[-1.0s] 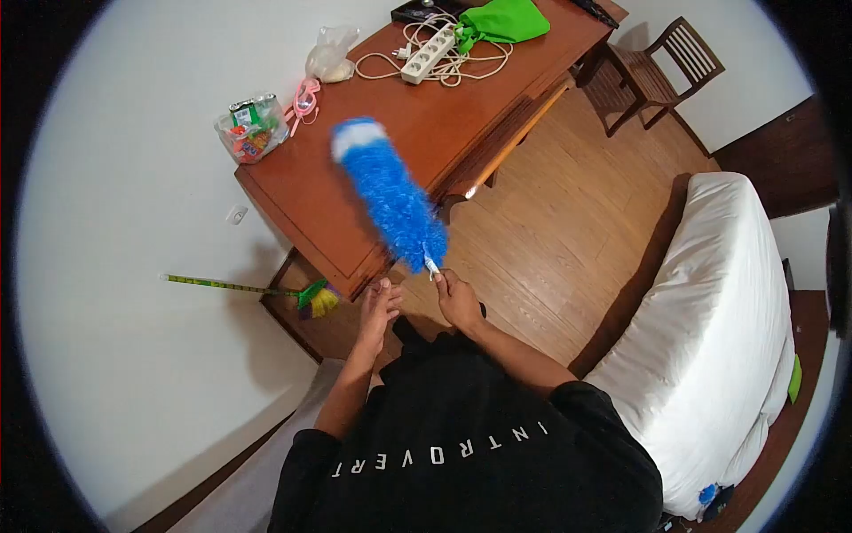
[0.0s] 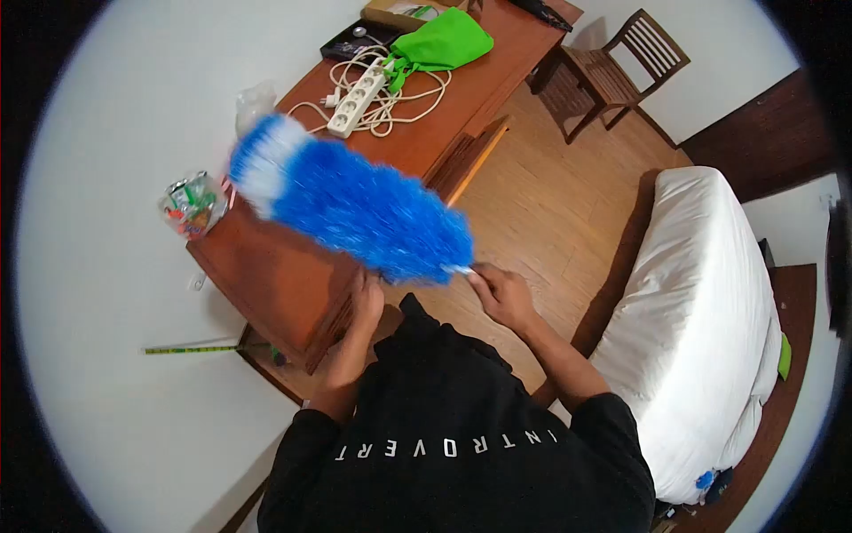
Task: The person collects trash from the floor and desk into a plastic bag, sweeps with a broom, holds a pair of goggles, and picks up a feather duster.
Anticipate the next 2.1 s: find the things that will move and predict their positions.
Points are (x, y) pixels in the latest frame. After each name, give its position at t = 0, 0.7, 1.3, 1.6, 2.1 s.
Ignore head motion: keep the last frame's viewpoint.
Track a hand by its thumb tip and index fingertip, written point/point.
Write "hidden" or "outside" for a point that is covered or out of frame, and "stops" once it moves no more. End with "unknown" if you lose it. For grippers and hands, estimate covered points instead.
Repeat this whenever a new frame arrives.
blue and white feather duster: (353, 203) (516, 148) (523, 103) (564, 93) (573, 75)
wooden sliding desk tray: (466, 167) (440, 205) (458, 165) (446, 166) (452, 134)
left hand: (375, 264)/(370, 260) (476, 198)/(447, 177) (499, 137)/(475, 135) (509, 118)/(483, 118) (519, 113)/(499, 107)
right hand: (471, 276)/(471, 269) (577, 227)/(576, 228) (589, 133)/(589, 136) (607, 147)/(607, 152) (593, 126)/(594, 135)

